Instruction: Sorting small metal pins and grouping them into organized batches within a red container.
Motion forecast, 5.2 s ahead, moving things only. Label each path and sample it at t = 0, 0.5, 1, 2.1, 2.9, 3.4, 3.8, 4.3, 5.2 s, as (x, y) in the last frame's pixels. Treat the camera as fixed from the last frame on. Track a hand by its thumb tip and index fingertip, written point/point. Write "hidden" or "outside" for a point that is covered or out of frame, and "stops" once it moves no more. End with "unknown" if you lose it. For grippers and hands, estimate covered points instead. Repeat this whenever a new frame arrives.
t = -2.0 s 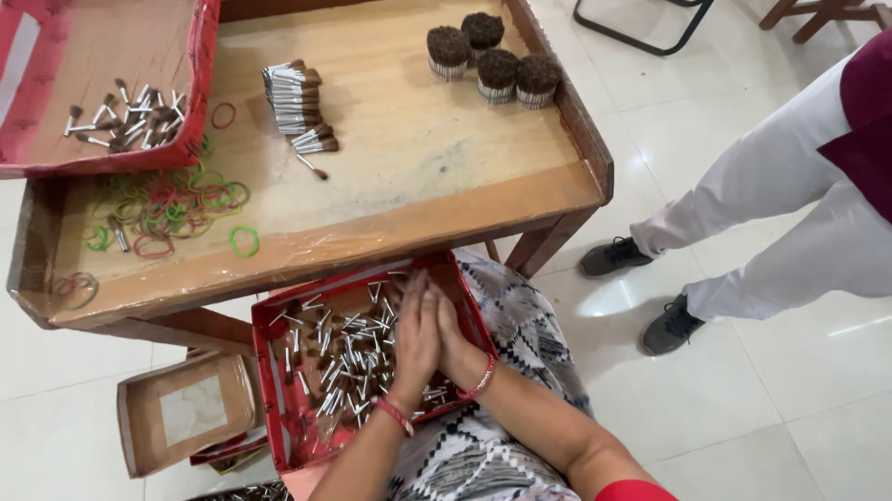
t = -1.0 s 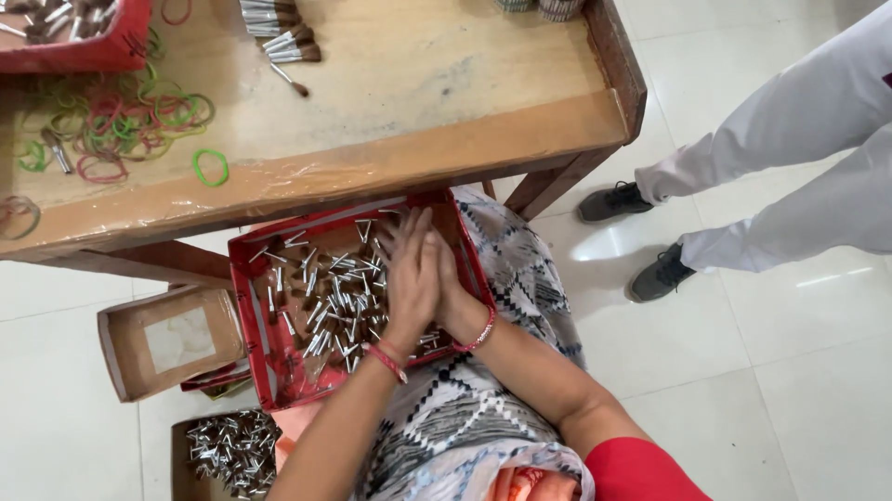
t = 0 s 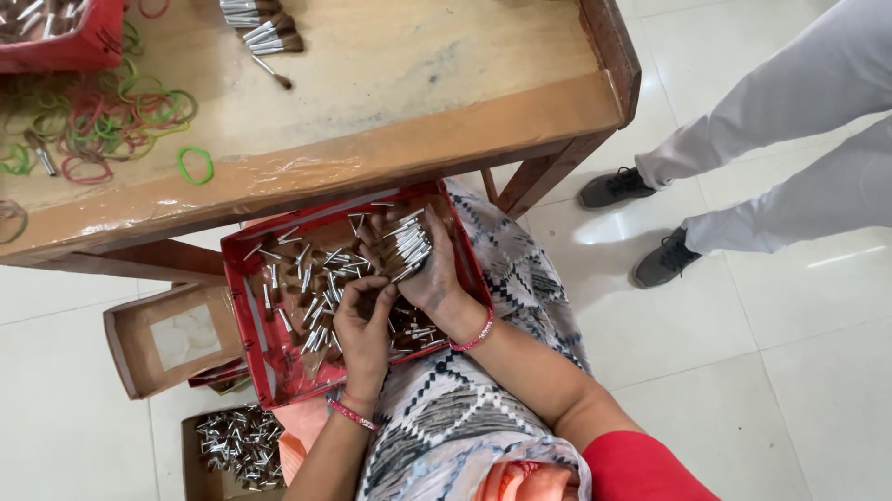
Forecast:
bunch of metal pins with brown bristle tips: (407, 246) (401, 251) (400, 252) (393, 261) hidden hidden hidden hidden (220, 306)
left hand: (391, 290)/(386, 283) (387, 284)/(382, 280) (377, 288)/(365, 275) (366, 243)/(368, 214) (407, 217)/(403, 190) (396, 215)/(391, 197) (392, 196)/(393, 181) (434, 246)/(433, 215) (213, 306)/(150, 279)
right hand: (426, 208)/(392, 213) (418, 215)/(391, 226) (415, 217)/(391, 226) (403, 233)/(373, 238) (431, 225)/(403, 210) (426, 227)/(396, 220) (438, 226)/(404, 207) (435, 228)/(397, 206) (337, 250)/(294, 266)

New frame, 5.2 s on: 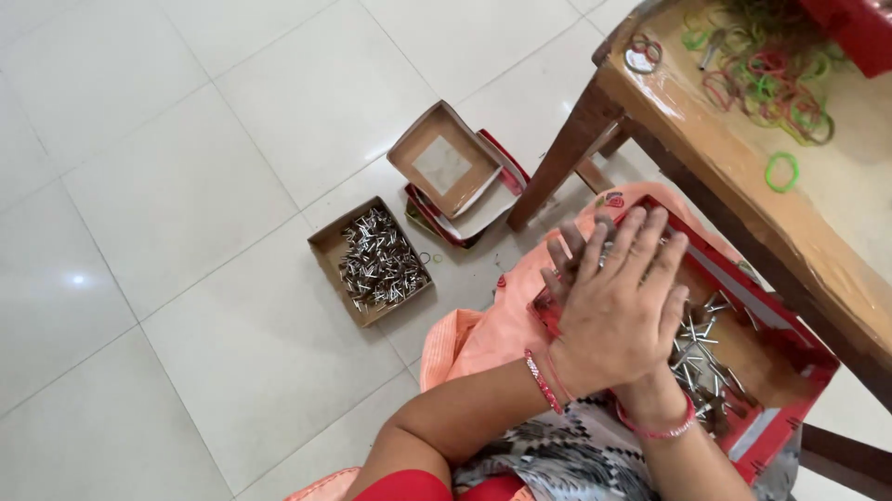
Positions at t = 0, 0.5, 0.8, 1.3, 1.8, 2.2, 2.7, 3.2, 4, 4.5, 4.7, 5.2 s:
left hand: (684, 291)/(680, 228) (655, 282)/(651, 236) (743, 392)/(758, 361) (779, 406)/(794, 382) (833, 428)/(842, 398) (826, 377)/(822, 357) (836, 391)/(827, 373) (857, 405)/(856, 385) (802, 381)/(811, 368) (846, 374)/(852, 360) (830, 394)/(836, 374) (788, 399)/(801, 371)
right hand: (689, 321)/(644, 286) (630, 274)/(586, 244) (742, 386)/(724, 331) (768, 399)/(760, 353) (779, 409)/(790, 376) (825, 379)/(798, 342) (839, 383)/(808, 335) (851, 391)/(814, 347) (824, 372)/(811, 343) unknown

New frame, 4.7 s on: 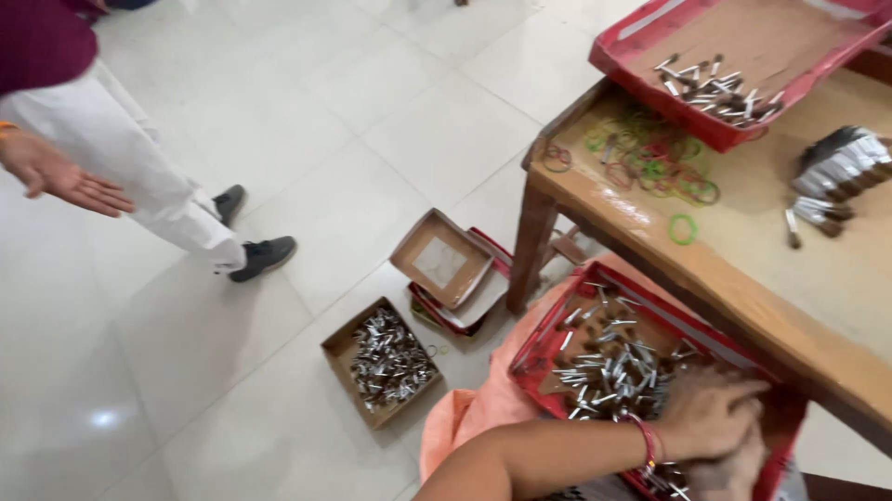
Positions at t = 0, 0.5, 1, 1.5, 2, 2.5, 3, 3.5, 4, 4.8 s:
left hand: (761, 410)/(764, 392) (726, 420)/(732, 393) (733, 418)/(744, 401) (726, 418)/(741, 408) (719, 414)/(733, 397) (734, 425)/(745, 406) (732, 418)/(739, 401) (703, 386)/(707, 368) (720, 406)/(724, 384) (716, 409)/(724, 385)
right hand: (762, 413)/(735, 381) (715, 421)/(692, 390) (725, 423)/(703, 385) (713, 420)/(694, 386) (713, 419)/(692, 383) (723, 430)/(710, 391) (723, 427)/(702, 393) (702, 427)/(671, 392) (713, 415)/(680, 378) (710, 413)/(676, 378)

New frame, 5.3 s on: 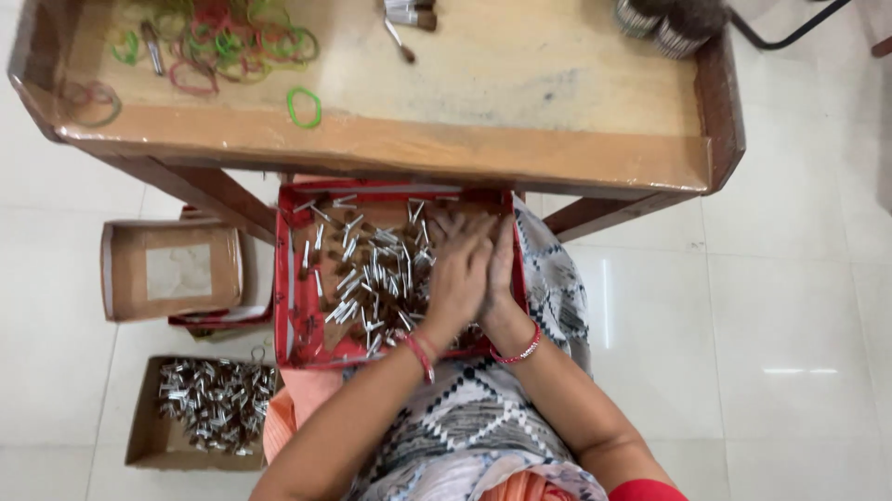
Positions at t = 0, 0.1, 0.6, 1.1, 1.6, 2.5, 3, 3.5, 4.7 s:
bunch of metal pins with brown bristle tips: hidden hidden hidden hidden hidden hidden hidden (517, 239) (454, 254)
left hand: (478, 233)/(481, 212) (482, 240)/(487, 218) (478, 238)/(483, 216) (482, 234)/(486, 210) (485, 227)/(485, 204) (475, 227)/(476, 208) (491, 234)/(487, 214) (498, 241)/(496, 217) (455, 221)/(455, 197)
right hand: (499, 239)/(471, 218) (509, 246)/(498, 215) (502, 226)/(444, 210) (503, 220)/(455, 207) (502, 213)/(456, 204) (493, 228)/(451, 213) (516, 231)/(463, 217) (523, 228)/(468, 215) (482, 213)/(444, 207)

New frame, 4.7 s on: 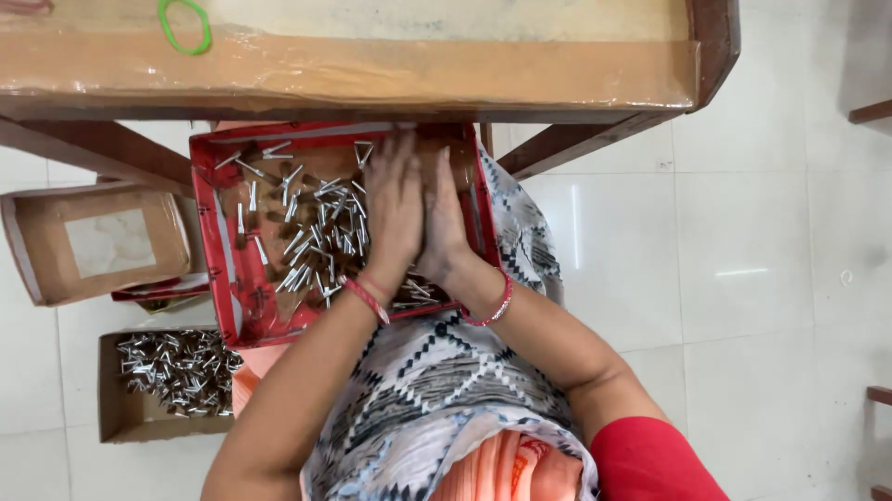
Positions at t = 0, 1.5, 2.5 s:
left hand: (423, 171)/(422, 143) (300, 198)/(322, 183) (306, 53)/(324, 35)
right hand: (454, 159)/(410, 155) (493, 229)/(472, 230) outside

